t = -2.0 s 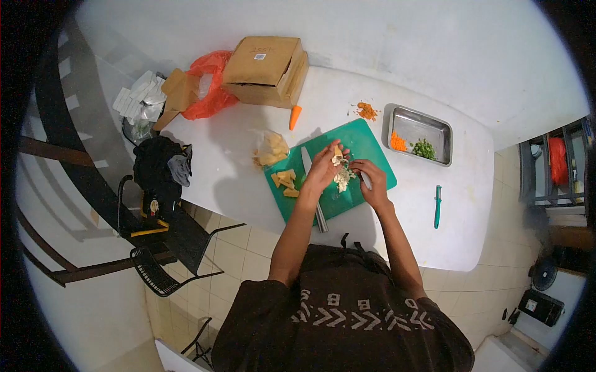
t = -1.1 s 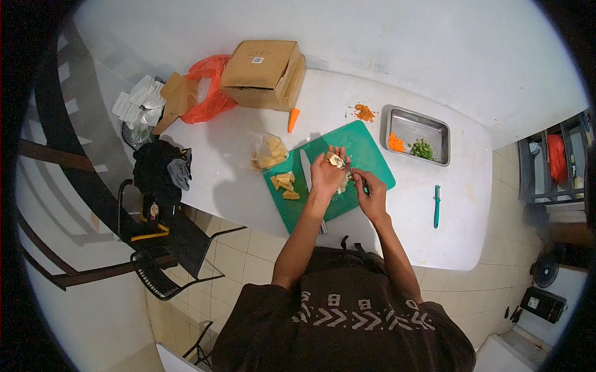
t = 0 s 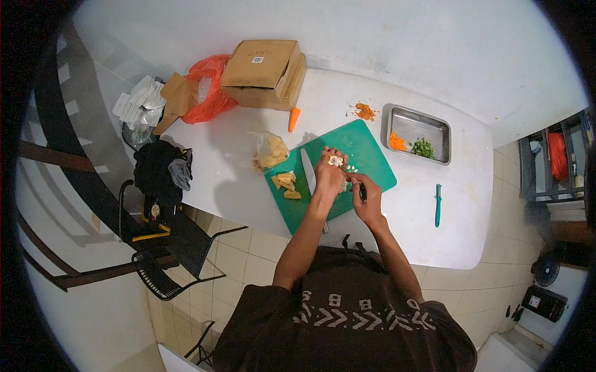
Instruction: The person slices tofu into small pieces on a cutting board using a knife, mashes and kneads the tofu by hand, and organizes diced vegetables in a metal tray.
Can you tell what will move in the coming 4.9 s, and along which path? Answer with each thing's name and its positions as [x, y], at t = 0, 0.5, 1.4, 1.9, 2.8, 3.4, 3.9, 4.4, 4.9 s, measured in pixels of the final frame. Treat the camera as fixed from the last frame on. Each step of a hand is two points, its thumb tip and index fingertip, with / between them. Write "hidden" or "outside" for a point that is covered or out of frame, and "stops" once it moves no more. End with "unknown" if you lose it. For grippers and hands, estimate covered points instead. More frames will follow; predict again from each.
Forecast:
left hand: [323, 149]/[327, 148] [323, 149]/[326, 148] [324, 147]/[328, 146] [326, 146]/[333, 144] [331, 146]/[336, 148] [334, 146]/[337, 149] [332, 145]/[339, 147] stops

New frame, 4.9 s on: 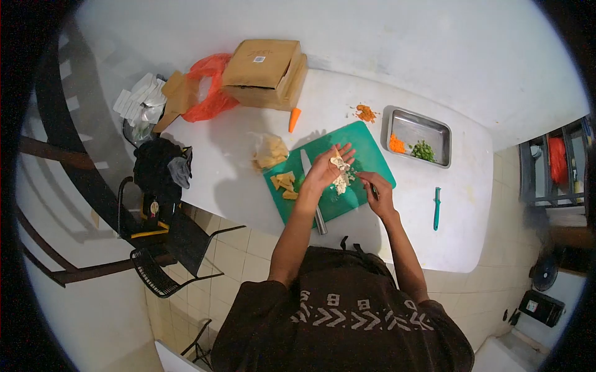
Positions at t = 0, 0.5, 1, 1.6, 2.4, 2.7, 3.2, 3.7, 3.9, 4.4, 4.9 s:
metal spoon: [363, 180] [354, 178] [354, 177] [356, 176] [357, 177] [357, 177] [354, 174] [358, 172] [360, 170] stops
left hand: [335, 146]/[340, 146] [325, 145]/[329, 141] [321, 145]/[326, 141] [320, 146]/[326, 142] [319, 147]/[325, 144] [319, 147]/[324, 145] [328, 149]/[333, 151] [330, 150]/[334, 151] [332, 151]/[336, 153] [332, 150]/[337, 152] [330, 148]/[339, 149]
right hand: [362, 183]/[358, 176] [356, 181]/[352, 177] [357, 178]/[353, 173] [358, 176]/[354, 172] [359, 177]/[353, 173] [360, 176]/[355, 173] [355, 173]/[350, 169] [358, 172]/[353, 166] [360, 171]/[354, 166] stops

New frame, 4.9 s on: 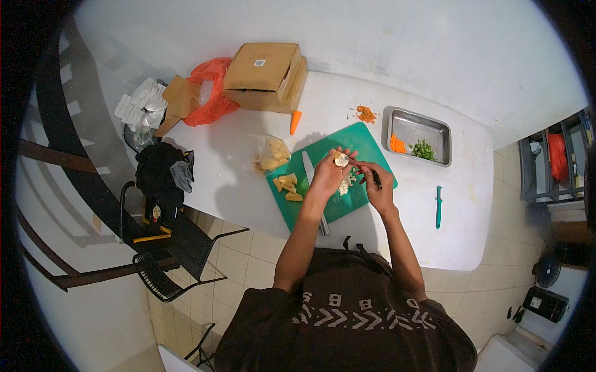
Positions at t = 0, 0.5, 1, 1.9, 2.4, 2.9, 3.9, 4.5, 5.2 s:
metal spoon: [364, 169] [363, 170] [361, 170] [362, 168] [359, 176] [357, 178] [359, 178] [359, 176] [353, 176]
left hand: [331, 149]/[341, 150] [331, 148]/[340, 147] [330, 150]/[339, 148] [332, 149]/[338, 148] [327, 144]/[332, 152] stops
right hand: [363, 168]/[357, 164] [365, 164]/[358, 164] [362, 169]/[358, 164] [364, 169]/[357, 164] [360, 176]/[353, 170] [356, 179]/[352, 172] stops

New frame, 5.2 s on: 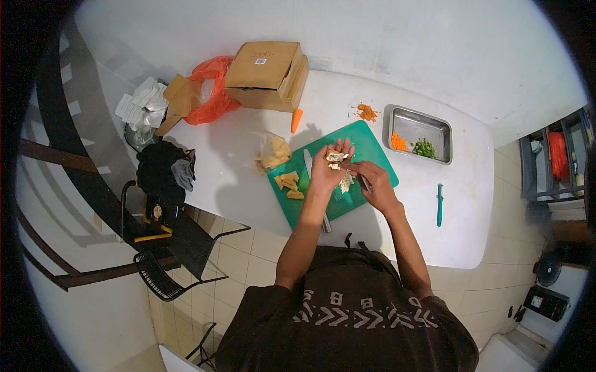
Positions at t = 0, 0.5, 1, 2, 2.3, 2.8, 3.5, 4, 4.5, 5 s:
metal spoon: [355, 173] [356, 168] [351, 168] [358, 160] [361, 158] [361, 163] [361, 162] [361, 163] [360, 167] [358, 170]
right hand: [360, 178]/[349, 166] [362, 176]/[351, 163] [351, 173]/[346, 161] [356, 164]/[352, 156] [359, 158]/[356, 154] [360, 162]/[355, 160] [359, 162]/[357, 157] [360, 164]/[357, 158] [358, 167]/[355, 163] [354, 169]/[351, 162]

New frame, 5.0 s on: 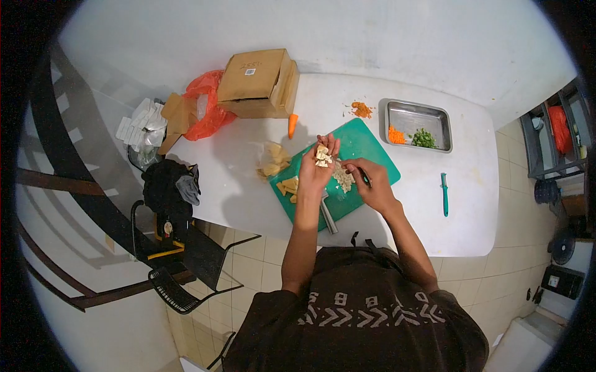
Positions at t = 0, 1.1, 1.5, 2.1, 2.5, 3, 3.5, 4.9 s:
metal spoon: [352, 169] [352, 168] [355, 166] [366, 170] [365, 179] [368, 177] [367, 180] [365, 182]
fried tofu piece: [322, 155] [321, 153] [323, 152] [331, 154] [337, 160] [331, 165] [315, 172] [292, 184]
left hand: [318, 142]/[319, 139] [310, 136]/[315, 139] [313, 134]/[318, 140] [325, 141]/[328, 143] [335, 154]/[338, 149] [331, 165]/[331, 161] [318, 173]/[319, 160] [291, 190]/[289, 184]
right hand: [348, 169]/[344, 162] [350, 166]/[345, 160] [355, 163]/[348, 160] [366, 167]/[362, 163] [365, 177]/[363, 173] [367, 174]/[362, 172] [367, 177]/[361, 174] [365, 179]/[359, 175]

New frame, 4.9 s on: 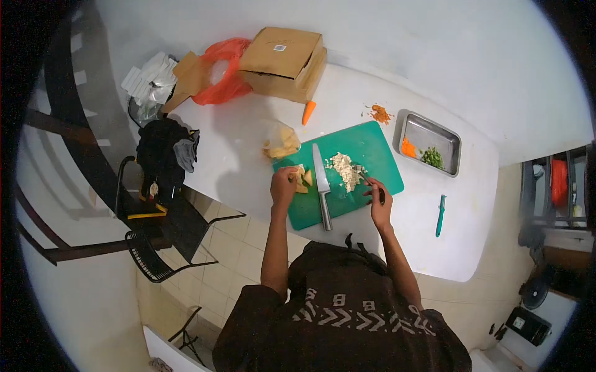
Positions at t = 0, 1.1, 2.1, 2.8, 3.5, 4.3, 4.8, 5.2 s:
metal spoon: [372, 186] [373, 193] [405, 170] stops
fried tofu piece: [298, 172] [312, 175] stops
left hand: [295, 178]/[294, 171] [335, 208]/[334, 197] [330, 212]/[316, 195] [323, 214]/[311, 198] [328, 216]/[317, 199] stops
right hand: [375, 183]/[369, 179] [381, 200]/[379, 188] [371, 208]/[366, 193] [324, 197]/[322, 178] [343, 183]/[342, 164] [349, 188]/[343, 175] [349, 178]/[343, 171] [354, 175]/[343, 169]

